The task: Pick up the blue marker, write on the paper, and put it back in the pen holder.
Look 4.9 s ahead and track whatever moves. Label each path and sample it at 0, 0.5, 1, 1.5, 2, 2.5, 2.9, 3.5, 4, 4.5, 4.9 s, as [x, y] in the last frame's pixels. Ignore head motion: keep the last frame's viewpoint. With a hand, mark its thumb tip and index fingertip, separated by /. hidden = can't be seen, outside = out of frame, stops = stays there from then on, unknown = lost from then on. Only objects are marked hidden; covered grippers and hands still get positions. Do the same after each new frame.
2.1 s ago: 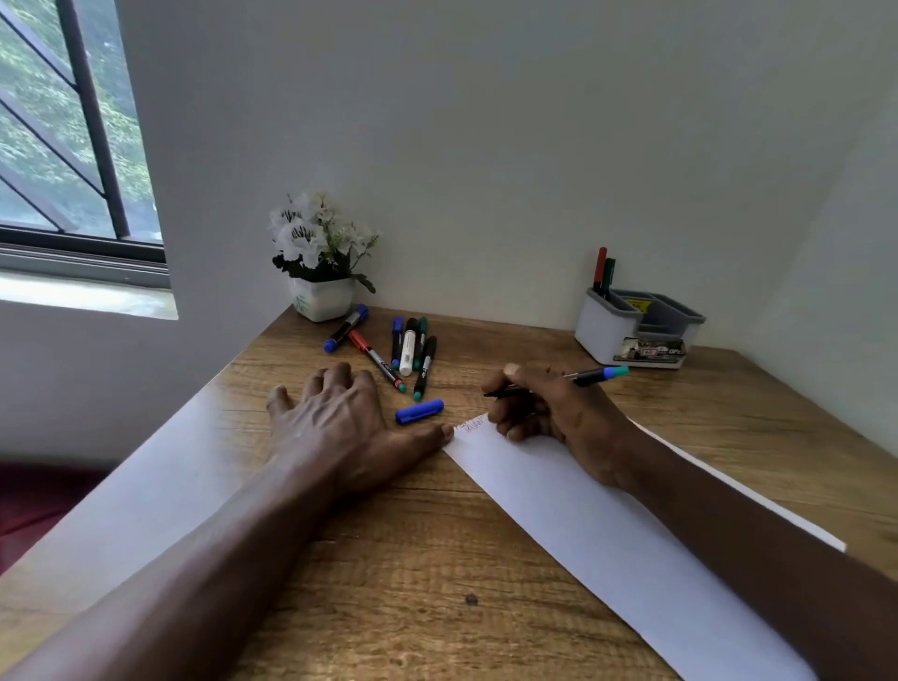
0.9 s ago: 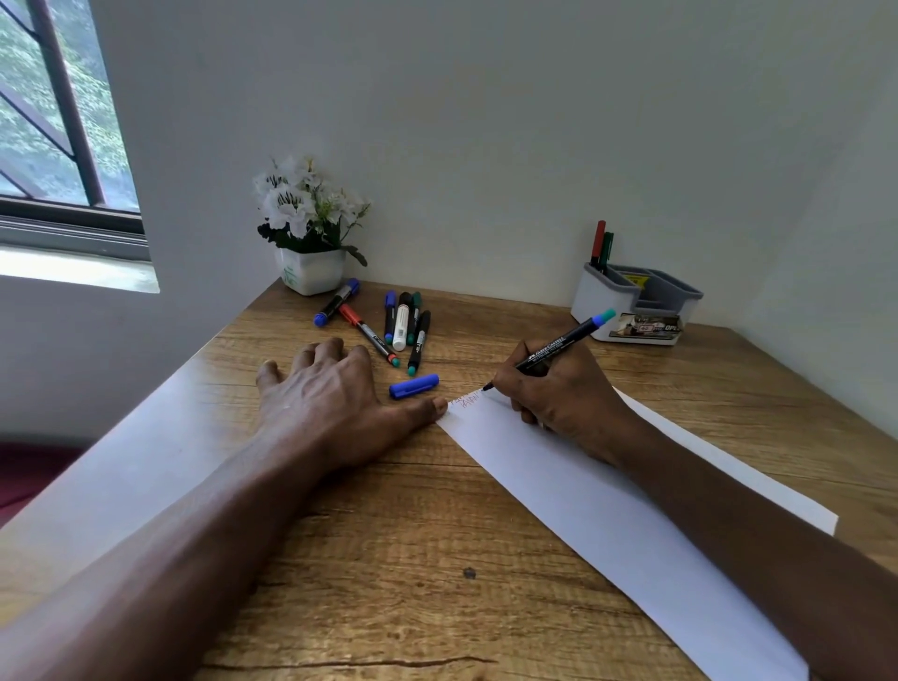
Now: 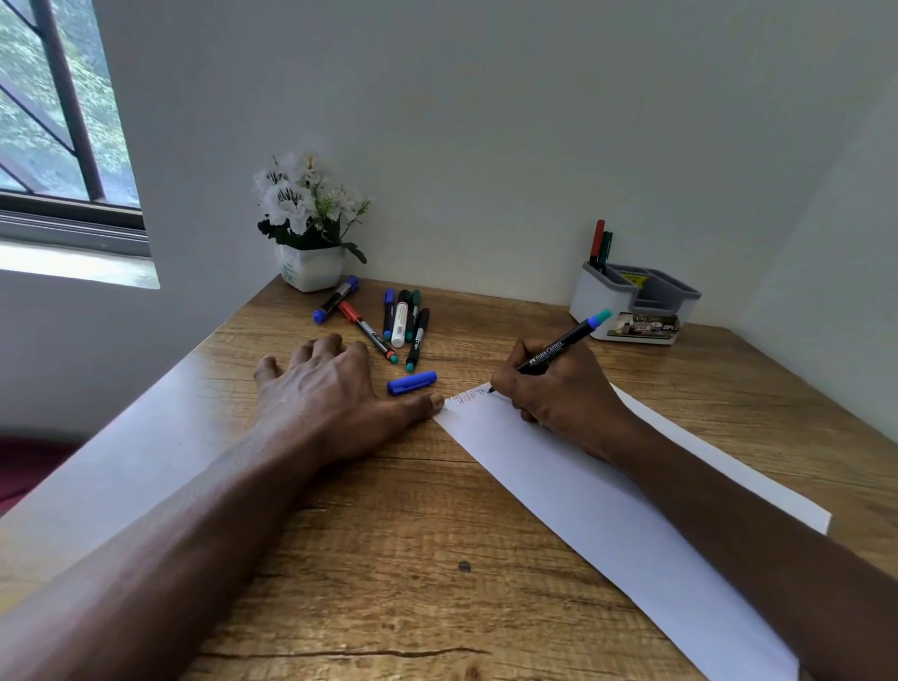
blue marker: [553, 351] [551, 350] [558, 347] [556, 348] [556, 347] [557, 345] [589, 342] [584, 348] [573, 350] [558, 359] [522, 356]
blue marker cap: [411, 382] [411, 382] [411, 382] [411, 382] [411, 382] [411, 382] [411, 382] [419, 380] [430, 354] [444, 368] [459, 367]
left hand: [442, 394]/[368, 357] [442, 395]/[370, 357] [443, 393]/[370, 356] [443, 393]/[370, 354] [440, 394]/[369, 355] [441, 392]/[369, 352] [437, 377]/[383, 342] [419, 381]/[414, 358] [419, 363]/[427, 339] [440, 375]/[451, 354] [452, 375]/[457, 357]
right hand: [492, 376]/[505, 384] [491, 372]/[504, 382] [496, 365]/[508, 378] [496, 369]/[512, 381] [496, 368]/[508, 377] [499, 364]/[512, 377] [527, 344]/[522, 346] [520, 333]/[503, 336] [516, 340]/[494, 339] [493, 359]/[492, 361] [509, 335]/[488, 356]

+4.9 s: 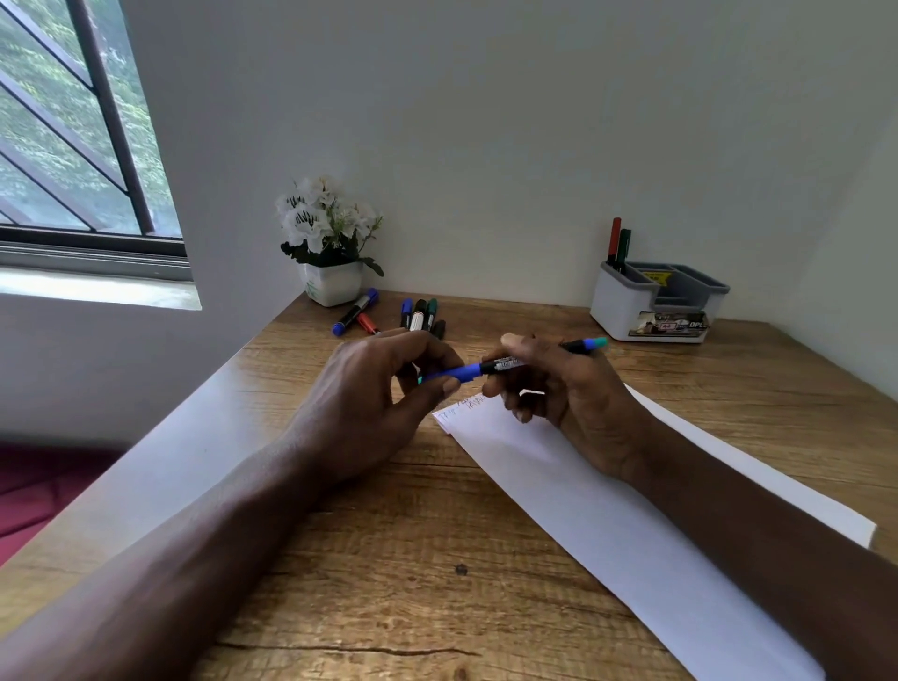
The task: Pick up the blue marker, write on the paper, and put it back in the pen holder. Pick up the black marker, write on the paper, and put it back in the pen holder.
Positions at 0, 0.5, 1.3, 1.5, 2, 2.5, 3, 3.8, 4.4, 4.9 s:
blue marker: [514, 361] [504, 352] [544, 323] [547, 324] [678, 201] [630, 232] [646, 219] [618, 249] stops
blue marker cap: [456, 374] [452, 363] [496, 301] [522, 297] [690, 158] [646, 199] [659, 191] [618, 241] stops
black marker: [438, 330] [438, 330] [438, 330] [438, 330] [438, 330] [438, 330] [438, 330] [438, 330] [436, 360] [499, 318]
black marker cap: [438, 329] [438, 329] [438, 329] [438, 329] [438, 329] [438, 329] [438, 329] [438, 329] [453, 343] [470, 358]
left hand: [454, 381]/[458, 364] [449, 370]/[454, 353] [453, 382]/[367, 341] [457, 400]/[368, 350] [454, 404]/[374, 359] [454, 404]/[380, 359] [455, 403]/[382, 359] [453, 404]/[381, 360] [451, 401]/[379, 355] [458, 376]/[412, 326]
right hand: [506, 340]/[487, 362] [505, 336]/[498, 352] [589, 283]/[522, 306] [558, 314]/[540, 304] [657, 215]/[676, 201] [615, 251]/[624, 251] [630, 240]/[637, 244] [530, 290]/[519, 281] [448, 356]/[438, 347] [501, 315]/[502, 300]

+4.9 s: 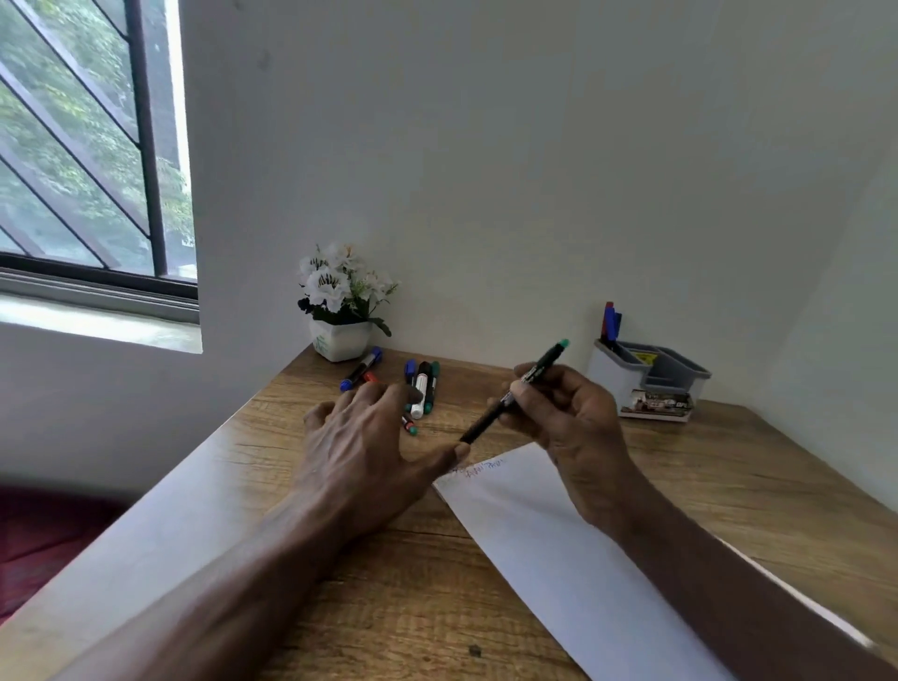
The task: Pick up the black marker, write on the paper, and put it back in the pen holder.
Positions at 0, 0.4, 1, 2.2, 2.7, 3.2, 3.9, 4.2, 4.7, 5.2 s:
black marker: [514, 393] [503, 416] [510, 419] [578, 406] [583, 418] [580, 428] [566, 421] stops
black marker cap: [478, 427] [451, 437] [467, 431] [445, 452] [434, 453] stops
left hand: [472, 447]/[425, 392] [475, 452]/[480, 414] [478, 431]/[502, 417] [444, 449]/[431, 434] [463, 453]/[396, 409] [460, 466]/[397, 412] [461, 466]/[401, 416] stops
right hand: [514, 389]/[514, 375] [513, 401]/[503, 404] [516, 394]/[503, 393] [550, 378]/[555, 402] [540, 389]/[536, 410] [518, 443]/[519, 447] [515, 444]/[532, 452] stops

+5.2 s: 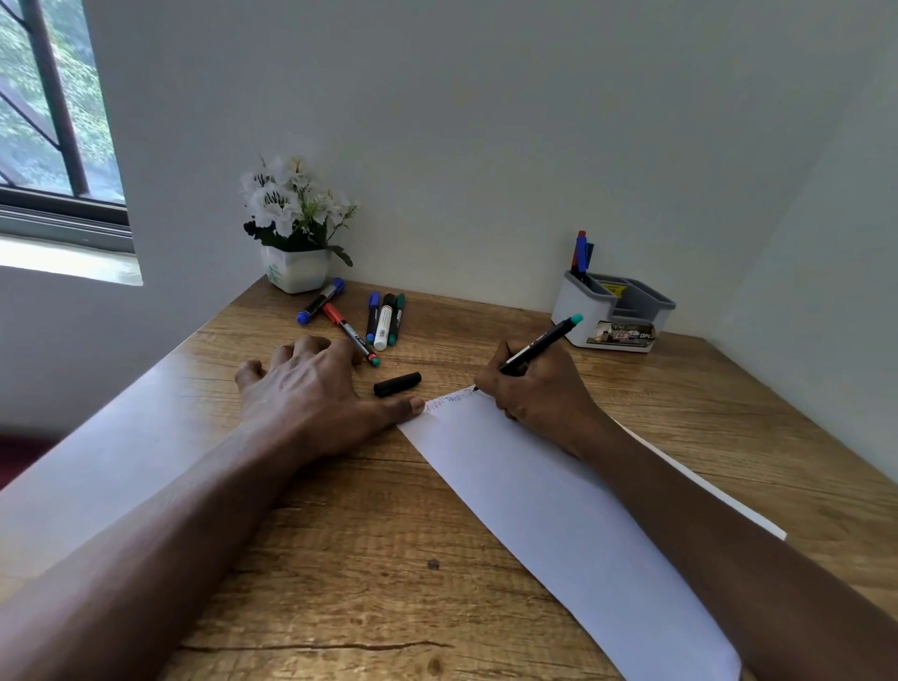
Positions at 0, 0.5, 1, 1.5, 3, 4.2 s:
black marker: [530, 352] [539, 347] [537, 350] [540, 348] [550, 352] [516, 359]
black marker cap: [397, 385] [397, 385] [397, 385] [397, 385] [405, 381] [411, 363]
left hand: [422, 396]/[363, 350] [423, 397]/[363, 351] [422, 397]/[363, 352] [421, 397]/[362, 352] [394, 387]/[401, 353] [397, 373]/[421, 347]
right hand: [476, 375]/[495, 382] [484, 368]/[502, 380] [482, 372]/[499, 379] [485, 368]/[502, 378] [497, 330]/[479, 352] [473, 355]/[472, 359]

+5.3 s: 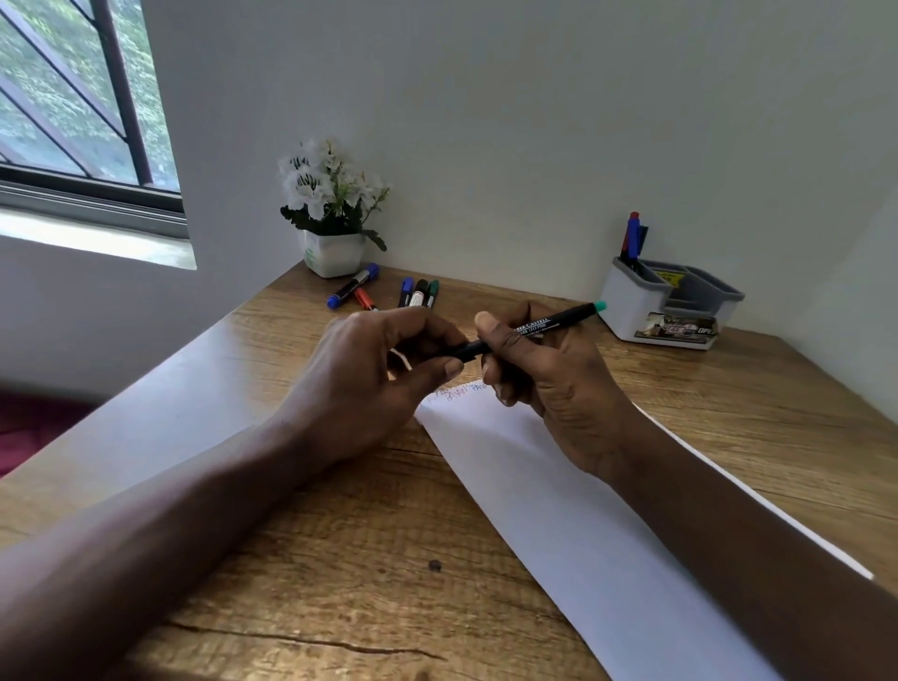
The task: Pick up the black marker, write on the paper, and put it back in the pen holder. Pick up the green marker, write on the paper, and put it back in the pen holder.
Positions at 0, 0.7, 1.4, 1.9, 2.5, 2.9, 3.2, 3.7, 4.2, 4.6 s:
black marker: [516, 333] [558, 321] [776, 195] [718, 249] [703, 252] [693, 254] stops
black marker cap: [449, 355] [541, 288] [807, 153] [727, 231] [706, 240] [692, 247] stops
green marker: [431, 293] [431, 293] [431, 293] [431, 293] [431, 293] [431, 293] [426, 308] [464, 284] [464, 351] [474, 355]
green marker cap: [432, 289] [432, 289] [432, 289] [432, 289] [432, 289] [432, 289] [429, 289] [450, 261] [434, 340] [439, 345]
left hand: [456, 364]/[463, 343] [446, 379]/[418, 330] [447, 377]/[426, 337] [447, 378]/[428, 342] [447, 374]/[429, 341] [445, 379]/[428, 345] [443, 380]/[426, 345] [442, 379]/[427, 344] [447, 367]/[445, 303] [446, 359]/[466, 327]
right hand: [485, 320]/[481, 343] [568, 296]/[540, 292] [765, 199]/[780, 187] [705, 270]/[716, 269] [683, 243]/[678, 227] [462, 273]/[472, 284] [421, 294]/[444, 293] [453, 282]/[465, 281] [463, 355]/[452, 344] [467, 360]/[444, 333]

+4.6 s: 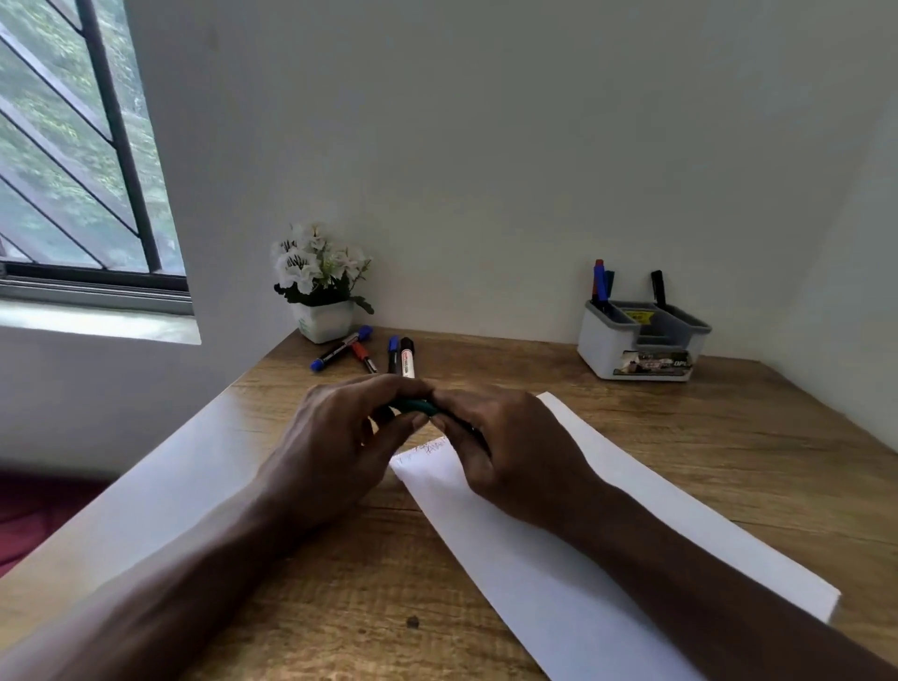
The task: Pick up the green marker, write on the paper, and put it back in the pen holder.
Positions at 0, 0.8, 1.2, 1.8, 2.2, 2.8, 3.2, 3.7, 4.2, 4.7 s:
green marker: [442, 413] [519, 376] [527, 411] [556, 394] [559, 397] [539, 387] stops
green marker cap: [411, 406] [379, 372] [395, 406] [387, 430] stops
left hand: [421, 418]/[438, 386] [384, 379]/[389, 353] [403, 407]/[393, 391] [422, 415]/[377, 379] [427, 434]/[357, 382] [426, 438]/[369, 385] [424, 438]/[372, 389] stops
right hand: [440, 417]/[420, 392] [509, 356]/[501, 392] [527, 380]/[492, 373] [527, 355]/[504, 385] [516, 379]/[495, 399] [501, 411]/[513, 420] [499, 407]/[513, 420] [497, 410]/[511, 424] [501, 405]/[513, 419] [501, 406]/[517, 417]

